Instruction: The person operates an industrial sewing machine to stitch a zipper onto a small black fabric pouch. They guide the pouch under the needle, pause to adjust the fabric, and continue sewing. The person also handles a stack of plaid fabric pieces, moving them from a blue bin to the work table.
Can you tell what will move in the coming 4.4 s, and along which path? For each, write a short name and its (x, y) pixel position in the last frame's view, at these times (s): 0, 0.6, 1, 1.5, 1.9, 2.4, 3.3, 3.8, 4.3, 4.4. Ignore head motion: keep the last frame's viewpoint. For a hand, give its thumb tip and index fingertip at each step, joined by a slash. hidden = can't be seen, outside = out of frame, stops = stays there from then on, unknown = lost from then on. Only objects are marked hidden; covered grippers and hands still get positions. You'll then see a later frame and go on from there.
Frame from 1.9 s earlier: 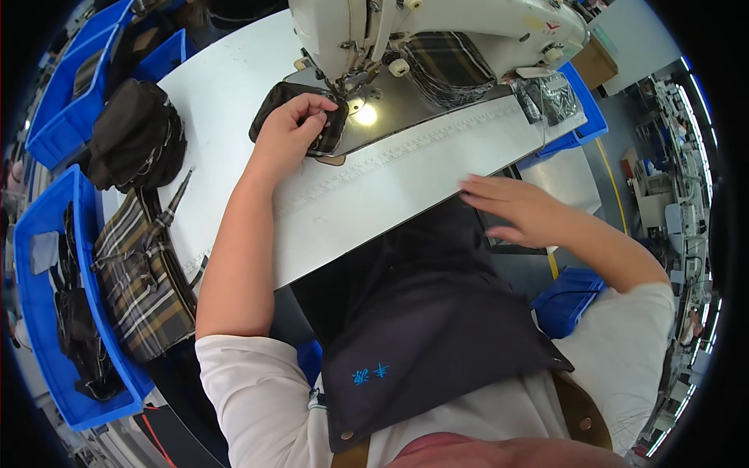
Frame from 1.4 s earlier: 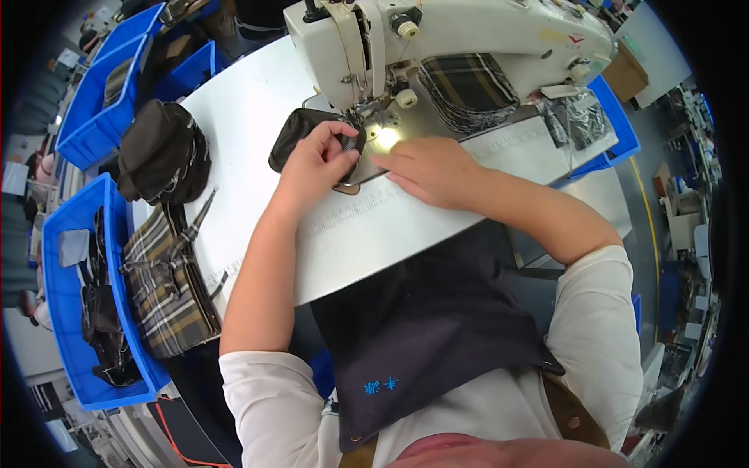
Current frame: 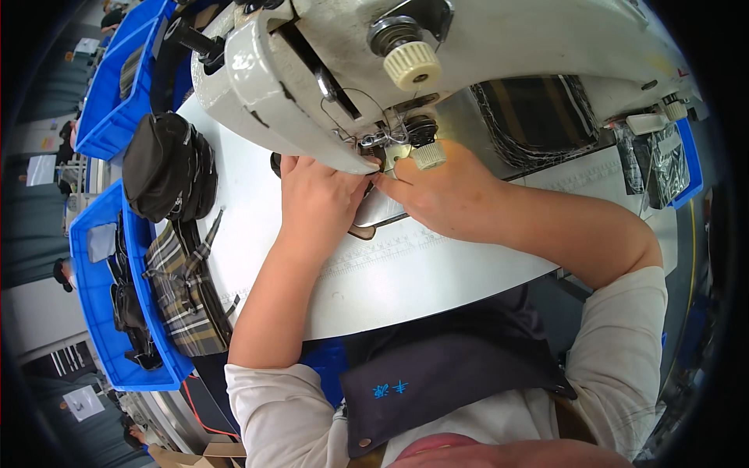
small black zipper pouch: (318, 173) (319, 170) (318, 164) (316, 172) (317, 170) (319, 174) (325, 180) (332, 188) (341, 191) (343, 192)
left hand: (360, 176)/(367, 158) (363, 181)/(376, 163) (365, 180)/(380, 160) (364, 183)/(383, 158) (365, 182)/(378, 160) (359, 178)/(374, 164) (373, 186)/(379, 157) (357, 188)/(356, 165) (365, 187)/(370, 173) (368, 195)/(375, 179)
right hand: (409, 197)/(390, 182) (410, 198)/(396, 186) (410, 199)/(401, 189) (414, 195)/(406, 188) (413, 196)/(396, 186) (412, 200)/(401, 189) (421, 188)/(408, 178) (410, 210)/(391, 194) (413, 226)/(410, 215) (416, 227)/(414, 217)

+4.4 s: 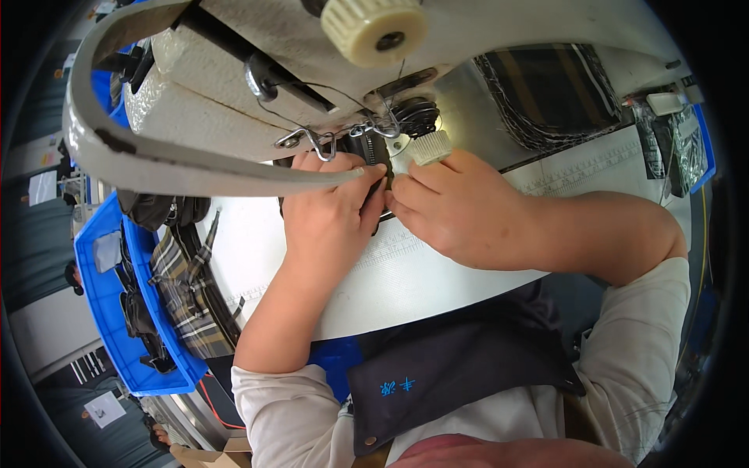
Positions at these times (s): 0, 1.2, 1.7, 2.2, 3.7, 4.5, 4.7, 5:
small black zipper pouch: (342, 185) (340, 193) (329, 193) (320, 181) (313, 178) stops
left hand: (369, 186)/(375, 169) (382, 203)/(389, 183) (393, 210)/(393, 178) (373, 182)/(380, 159) (369, 173)/(371, 160) (369, 172)/(372, 159) stops
right hand: (423, 219)/(421, 208) (430, 217)/(426, 208) (436, 223)/(412, 206) (429, 197)/(415, 181) (424, 188)/(402, 173) (424, 189)/(395, 173) (423, 189)/(408, 175) (424, 184)/(412, 175)

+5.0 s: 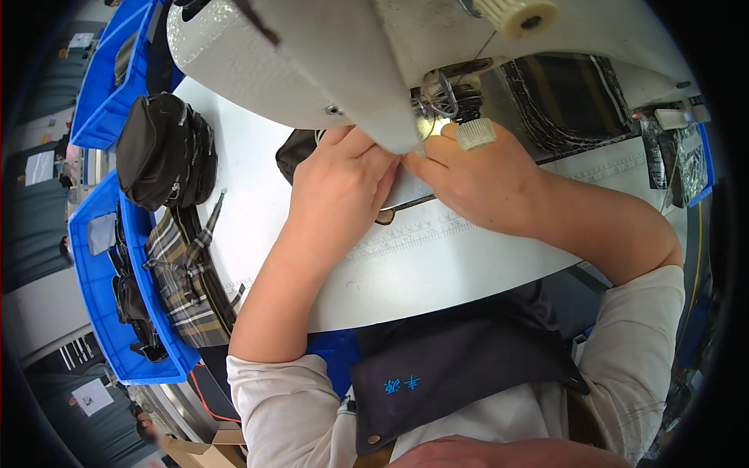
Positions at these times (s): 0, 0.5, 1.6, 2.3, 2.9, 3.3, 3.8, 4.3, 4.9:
small black zipper pouch: (325, 159) (335, 169) (342, 178) (359, 186) (360, 182) (363, 184) (369, 188) (375, 193) (373, 184)
left hand: (388, 162)/(395, 148) (386, 160)/(384, 147) (388, 160)/(389, 146) (366, 149)/(371, 136) (351, 165)/(378, 146) (359, 166)/(382, 144) (376, 173)/(394, 150) (362, 161)/(380, 139) (371, 174)/(401, 147)
right hand: (439, 177)/(428, 167) (438, 177)/(433, 169) (435, 174)/(436, 170) (439, 169)/(439, 166) (440, 170)/(435, 163) (439, 171)/(436, 166) (447, 169)/(446, 165) (442, 220)/(437, 187) (451, 203)/(445, 196)

